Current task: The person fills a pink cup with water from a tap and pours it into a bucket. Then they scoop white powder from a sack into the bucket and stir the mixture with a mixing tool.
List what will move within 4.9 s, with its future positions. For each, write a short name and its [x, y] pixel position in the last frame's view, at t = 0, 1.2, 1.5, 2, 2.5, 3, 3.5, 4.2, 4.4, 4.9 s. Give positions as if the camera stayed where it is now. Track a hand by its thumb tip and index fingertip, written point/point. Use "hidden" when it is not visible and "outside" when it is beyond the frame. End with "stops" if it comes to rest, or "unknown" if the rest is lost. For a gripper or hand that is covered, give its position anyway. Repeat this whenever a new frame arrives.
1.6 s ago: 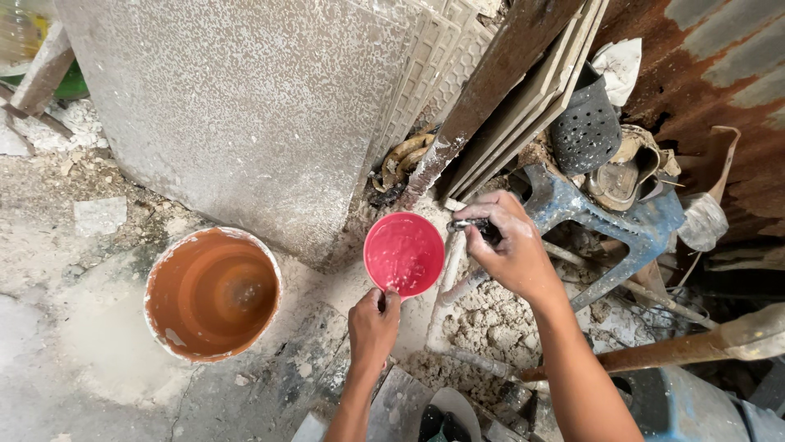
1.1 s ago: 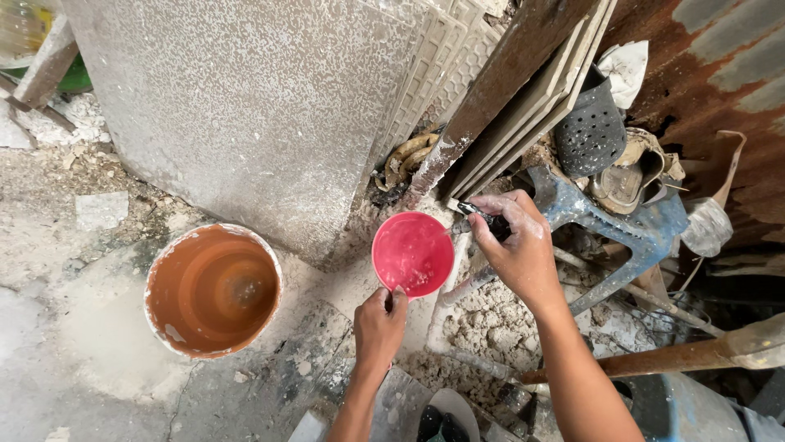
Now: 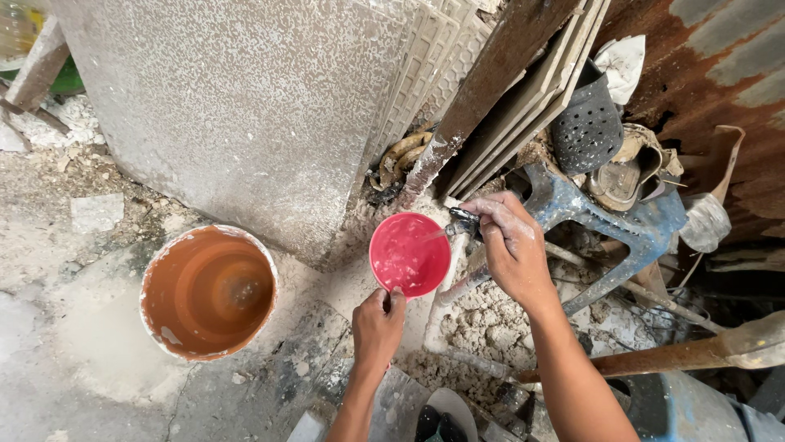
metal tap handle: [466, 217] [468, 223] [463, 210] [463, 215] [467, 217] [469, 223] [482, 233] stops
right hand: [489, 217]/[469, 206] [469, 230]/[462, 218] [469, 217]/[470, 202] [479, 215]/[466, 204] [490, 215]/[470, 205] [492, 220]/[470, 215] [499, 231]/[487, 243] stops

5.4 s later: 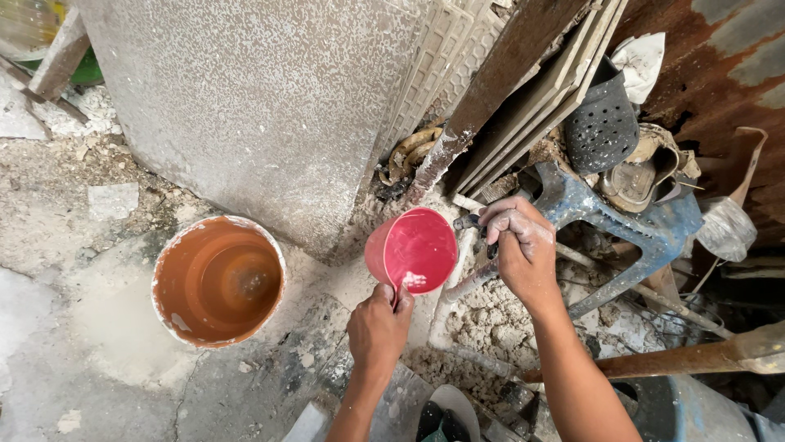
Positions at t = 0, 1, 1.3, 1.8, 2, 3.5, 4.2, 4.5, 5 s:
pink plastic cup: [415, 250] [259, 266] [165, 319] [138, 316] [151, 304] outside stops
orange bucket: [218, 281] [218, 281] [218, 281] [218, 281] [218, 281] [218, 281] [171, 310] outside hidden
left hand: [404, 295]/[396, 303] [257, 318]/[250, 333] [188, 351]/[184, 370] [178, 341]/[170, 357] [194, 327]/[179, 338] [311, 16]/outside [18, 342]/[39, 341] unknown
right hand: [507, 227]/[494, 241] [368, 287]/[363, 299] [291, 303]/[289, 296] [302, 294]/[293, 291] [347, 273]/[337, 274] [373, 258]/[361, 258] [151, 251]/[210, 246] outside/[86, 312] unknown

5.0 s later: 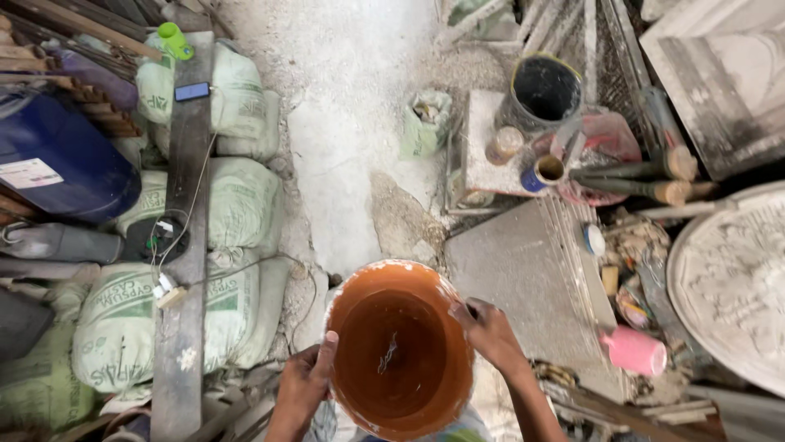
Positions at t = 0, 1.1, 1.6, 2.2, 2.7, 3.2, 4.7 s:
orange bucket: [397, 349] outside outside outside outside outside outside
left hand: [329, 338]/[340, 369] outside outside outside outside outside outside
right hand: [456, 306]/[465, 320] outside outside outside outside outside outside

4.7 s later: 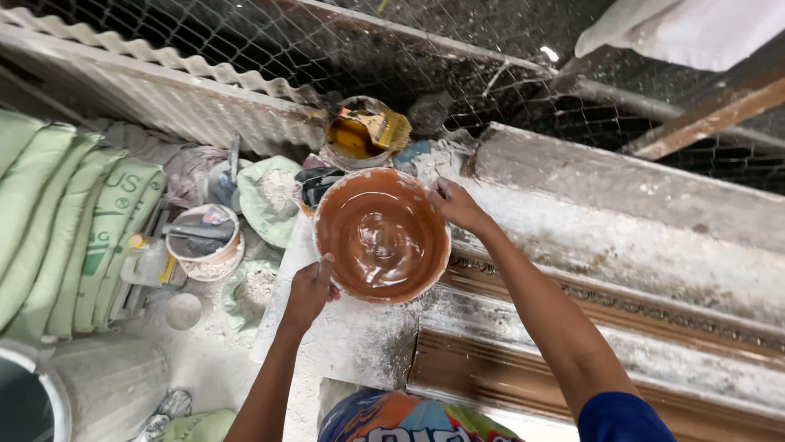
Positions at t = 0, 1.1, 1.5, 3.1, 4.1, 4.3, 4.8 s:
orange bucket: [381, 235] [408, 232] [406, 226] stops
open green sack of white powder: [200, 428] [200, 428] [200, 428] outside [324, 305] [343, 321] [340, 330]
left hand: [329, 257]/[334, 282] [365, 260]/[372, 278] [274, 374]/[282, 370] outside [192, 263]/[191, 254] [203, 264]/[225, 256] [241, 249]/[231, 237]
right hand: [420, 188]/[427, 196] [448, 185]/[456, 174] [356, 307]/[357, 289] outside [360, 422]/[380, 368] [362, 435]/[388, 383] [359, 377]/[424, 347]

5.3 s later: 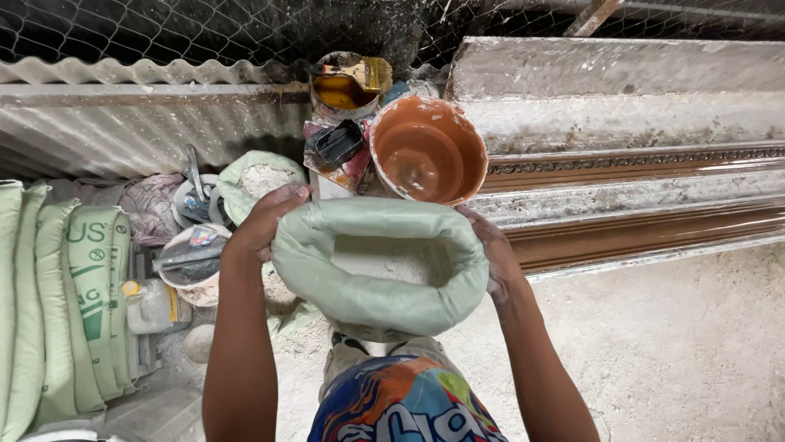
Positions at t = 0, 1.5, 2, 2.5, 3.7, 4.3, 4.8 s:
open green sack of white powder: [381, 264] [375, 273] [372, 268] [377, 262] [424, 284] [429, 295] [431, 296]
left hand: [301, 188]/[313, 188] [341, 258]/[326, 240] [340, 233]/[330, 217] [337, 239]/[313, 217] [385, 339]/[358, 330] [377, 338]/[348, 328] [377, 331]/[357, 334]
right hand: [476, 220]/[459, 210] [350, 256]/[354, 243] [370, 296]/[392, 288] [365, 291]/[392, 279] [340, 309]/[316, 296] [392, 285]/[387, 281] [380, 293]/[356, 282]

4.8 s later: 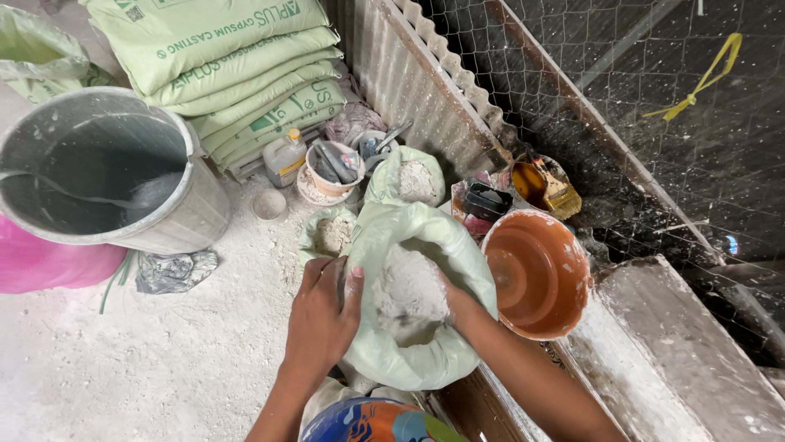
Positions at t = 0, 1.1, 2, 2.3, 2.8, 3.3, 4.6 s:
left hand: [358, 272]/[345, 263] [374, 231]/[379, 211] [388, 251]/[352, 227] [371, 277]/[349, 278] [366, 276]/[354, 276] [373, 263]/[360, 266] [385, 231]/[378, 213]
right hand: [384, 289]/[383, 266] [451, 278]/[451, 270] [528, 258]/[522, 249] [394, 282]/[391, 262] [367, 301]/[383, 293] [396, 310]/[400, 299] [507, 259]/[506, 250]

